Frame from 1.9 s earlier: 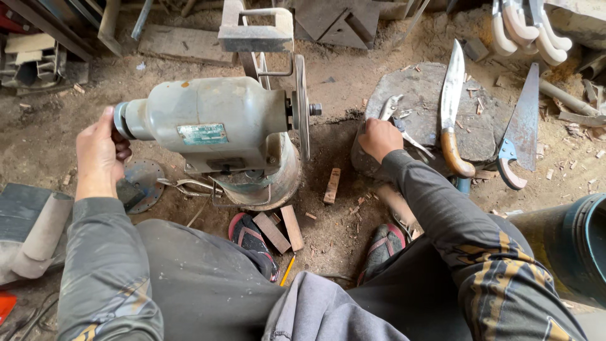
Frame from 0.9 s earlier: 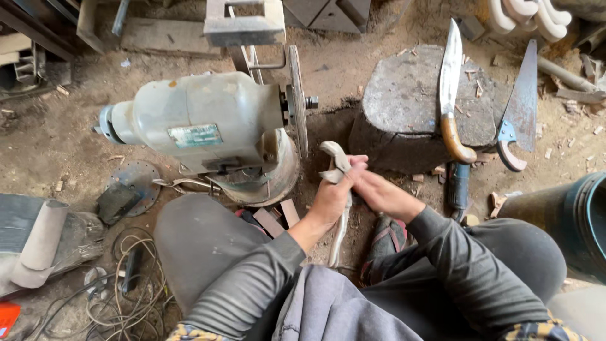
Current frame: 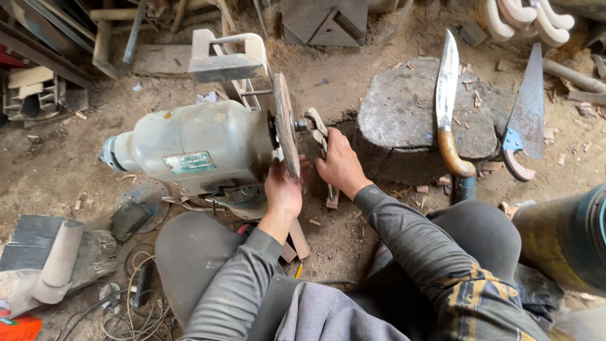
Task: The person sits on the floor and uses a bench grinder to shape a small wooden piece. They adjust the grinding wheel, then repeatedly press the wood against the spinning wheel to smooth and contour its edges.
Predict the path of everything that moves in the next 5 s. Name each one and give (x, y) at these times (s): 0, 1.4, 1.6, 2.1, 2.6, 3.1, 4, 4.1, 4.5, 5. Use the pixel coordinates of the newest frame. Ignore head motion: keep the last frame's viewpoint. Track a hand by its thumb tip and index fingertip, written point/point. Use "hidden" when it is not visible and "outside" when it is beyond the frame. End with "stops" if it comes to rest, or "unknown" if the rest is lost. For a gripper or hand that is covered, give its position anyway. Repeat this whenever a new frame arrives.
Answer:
round sanding disc: (287, 127) (298, 123) (295, 123) (296, 124) stops
left hand: (283, 160)/(294, 154) (301, 136)/(308, 139) (294, 138)/(304, 139) (297, 136)/(302, 136) (302, 133)/(305, 136) (298, 138)/(305, 138) (294, 133)/(305, 134) (293, 131)/(304, 134) (306, 136)/(310, 136) (306, 145)/(306, 137)
right hand: (320, 157)/(328, 131) (318, 158)/(324, 139) (314, 154)/(322, 135) (315, 158)/(321, 136) (309, 162)/(319, 153) (316, 159)/(320, 136) (312, 156)/(314, 140) (313, 158)/(318, 141) (316, 162)/(324, 146) (308, 161)/(314, 137)

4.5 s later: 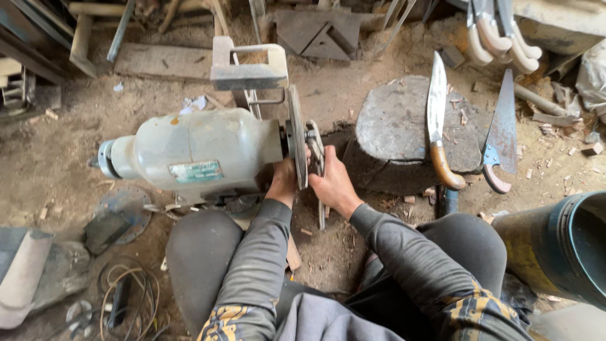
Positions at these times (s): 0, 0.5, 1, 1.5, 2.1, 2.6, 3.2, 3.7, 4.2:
metal locking pliers: (317, 159) (317, 167) (329, 184) (336, 197) (344, 206) (329, 173) (317, 162) (316, 164) (373, 137)
round sanding disc: (297, 137) (298, 142) (297, 140) (297, 140) (297, 140) (296, 131) (297, 138) (296, 137) (295, 124)
left hand: (301, 149)/(305, 149) (302, 158)/(301, 150) (330, 186)/(330, 169) (318, 162)/(325, 159) (346, 161)/(338, 161) (287, 155)/(299, 147) (299, 154)/(305, 151) (288, 137)/(305, 141) (293, 154)/(302, 158)
right hand: (315, 175)/(323, 160) (308, 174)/(313, 151) (322, 185)/(329, 167) (379, 217)/(364, 236) (338, 231)/(352, 196) (328, 190)/(332, 178) (312, 176)/(317, 166) (312, 182)/(317, 170) (376, 141)/(382, 142)

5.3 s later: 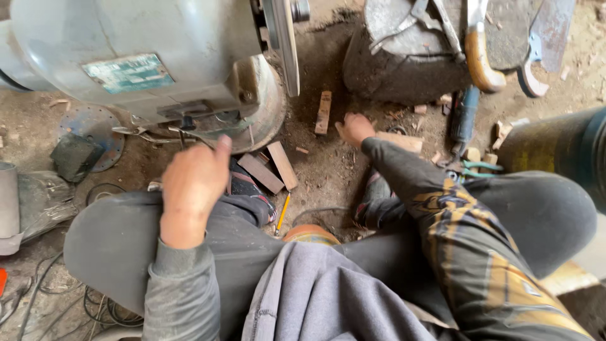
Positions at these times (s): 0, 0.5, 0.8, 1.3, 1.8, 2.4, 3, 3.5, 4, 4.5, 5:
curved wooden handle blank: (323, 113) (324, 140) (384, 151) (473, 160) (450, 135) (423, 132) (379, 41) outside outside outside (376, 48)
gray tree stump block: (436, 38) (436, 38) (436, 38) (468, 14) stops
left hand: (226, 139)/(210, 164) (341, 176)/(318, 178) (366, 139)/(354, 144) (391, 135)/(391, 139) (391, 135)/(383, 130) (379, 139)/(379, 127) (338, 112)/(345, 120) (330, 98)/(336, 117) (322, 83)/(334, 90) (329, 90)/(337, 108) (337, 112)/(340, 138)
right hand: (337, 124)/(348, 125) (318, 131)/(319, 141) (348, 131)/(362, 105) (374, 85)/(364, 43) (420, 63)/(421, 24) (375, 79)/(370, 57) (324, 49)/(317, 38) (322, 37)/(316, 30) (333, 26)/(331, 26) (324, 26)/(324, 19) (315, 48)/(312, 45)

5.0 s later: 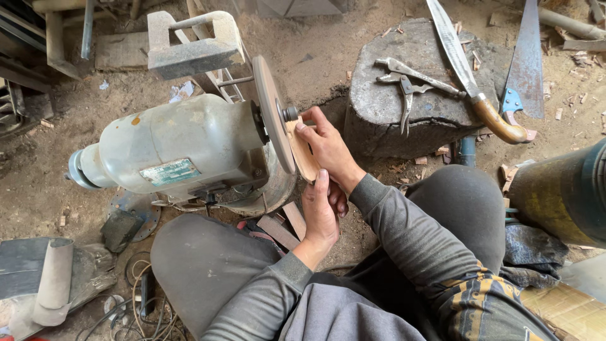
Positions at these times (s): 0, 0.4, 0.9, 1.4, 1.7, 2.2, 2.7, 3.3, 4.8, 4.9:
curved wooden handle blank: (303, 152) (310, 167) (307, 168) (305, 190) (304, 154) (303, 154) (307, 161) (300, 144) (350, 177) (353, 177)
left hand: (322, 172)/(328, 193) (338, 193)/(344, 218) outside outside (399, 282)/(385, 270) (318, 177)/(334, 190) (326, 189)/(335, 202) (313, 168)/(322, 183) (358, 219)/(361, 213) (366, 215)/(362, 206)
right hand: (299, 125)/(298, 122) (303, 144)/(300, 137) (302, 144)/(299, 140) (296, 156)/(293, 151) (302, 132)/(296, 125) (300, 133)/(297, 126) (302, 141)/(297, 134) (303, 119)/(301, 114) (359, 154)/(340, 137) (363, 153)/(343, 135)

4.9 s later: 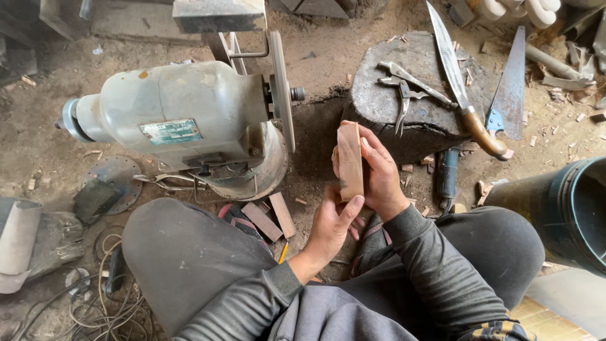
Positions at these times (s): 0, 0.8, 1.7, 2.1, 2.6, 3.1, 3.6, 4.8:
curved wooden handle blank: (349, 163) (305, 143) (305, 139) (324, 162) (355, 148) (335, 119) (316, 116) (321, 121)
left hand: (358, 198)/(354, 194) (319, 169)/(325, 184) (319, 157)/(326, 167) (345, 193)/(339, 200) (343, 163)/(337, 157) (338, 136)/(345, 137) (322, 126)/(329, 143) (321, 129)/(328, 150)
right hand: (361, 141)/(344, 123) (305, 119)/(303, 119) (306, 112)/(300, 108) (337, 135)/(326, 125) (381, 131)/(377, 130) (341, 89)/(342, 97) (319, 77)/(316, 92) (339, 85)/(334, 97)

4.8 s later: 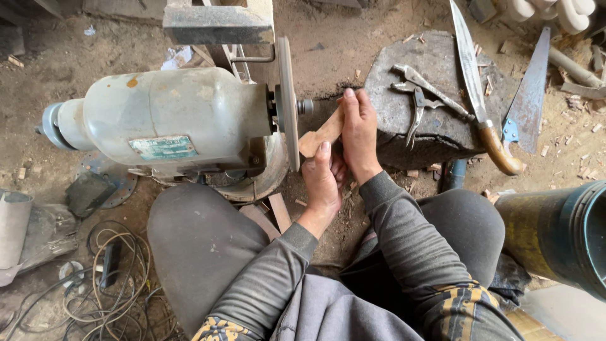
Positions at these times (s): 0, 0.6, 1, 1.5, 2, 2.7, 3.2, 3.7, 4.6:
curved wooden handle blank: (325, 132) (319, 126) (325, 128) (332, 137) (325, 129) (318, 127) (325, 129) (334, 139) (336, 158)
left hand: (324, 142)/(330, 165) (324, 138)/(328, 160) (322, 140)/(329, 157) (321, 145)/(328, 164) (324, 142)/(327, 165) (325, 141)/(328, 158) (322, 142)/(329, 156) (317, 141)/(333, 148) (346, 174)/(365, 168)
right hand: (349, 92)/(342, 104) (334, 85)/(325, 96) (353, 95)/(346, 107) (367, 112)/(360, 127) (346, 89)/(343, 105) (330, 85)/(320, 96) (353, 94)/(344, 107) (361, 125)/(356, 131) (358, 157)/(354, 169)

